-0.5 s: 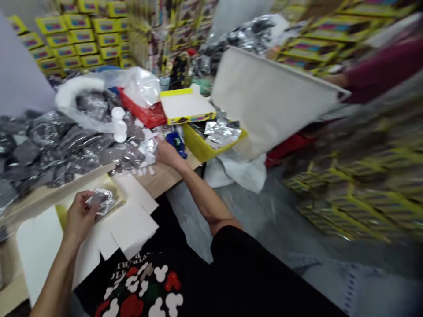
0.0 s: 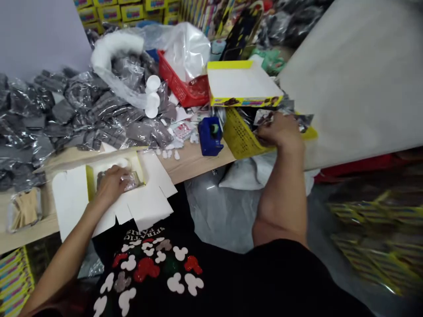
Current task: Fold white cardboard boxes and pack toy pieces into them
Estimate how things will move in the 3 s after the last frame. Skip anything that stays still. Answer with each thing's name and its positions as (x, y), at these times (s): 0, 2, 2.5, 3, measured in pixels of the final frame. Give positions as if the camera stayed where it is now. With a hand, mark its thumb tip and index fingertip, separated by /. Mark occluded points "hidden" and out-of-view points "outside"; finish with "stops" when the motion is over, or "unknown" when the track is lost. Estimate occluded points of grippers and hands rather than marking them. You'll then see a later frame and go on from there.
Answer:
clear-wrapped dark gray packet: (123, 180) (104, 173) hidden hidden
left hand: (125, 177)/(126, 171) (118, 190)/(120, 189) (121, 187)/(109, 185) (120, 185)/(121, 179)

